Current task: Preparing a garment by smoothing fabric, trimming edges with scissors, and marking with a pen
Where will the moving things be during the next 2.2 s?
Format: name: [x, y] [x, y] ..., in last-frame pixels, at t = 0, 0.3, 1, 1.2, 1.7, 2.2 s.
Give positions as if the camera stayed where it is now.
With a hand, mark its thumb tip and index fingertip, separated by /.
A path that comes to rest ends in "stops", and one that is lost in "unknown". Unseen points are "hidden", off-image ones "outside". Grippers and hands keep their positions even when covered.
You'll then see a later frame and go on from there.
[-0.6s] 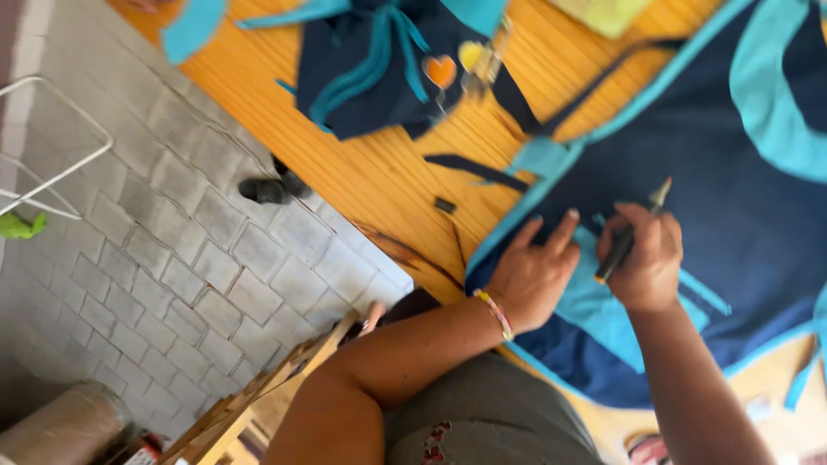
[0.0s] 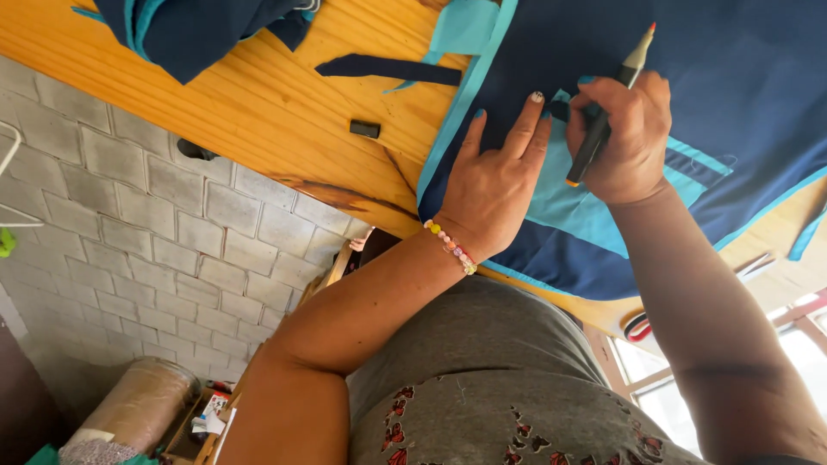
black marker with orange end: [609, 108] [625, 110] [645, 112] [643, 111] [632, 110] [633, 112]
left hand: [522, 157]/[545, 121] [537, 161]/[551, 122] [535, 160]/[540, 148] [535, 161]/[541, 151] [538, 158]/[543, 149] [540, 160]/[540, 156]
right hand: [582, 104]/[587, 88] [603, 106]/[602, 76] [582, 102]/[586, 87] [579, 103]/[582, 86] stops

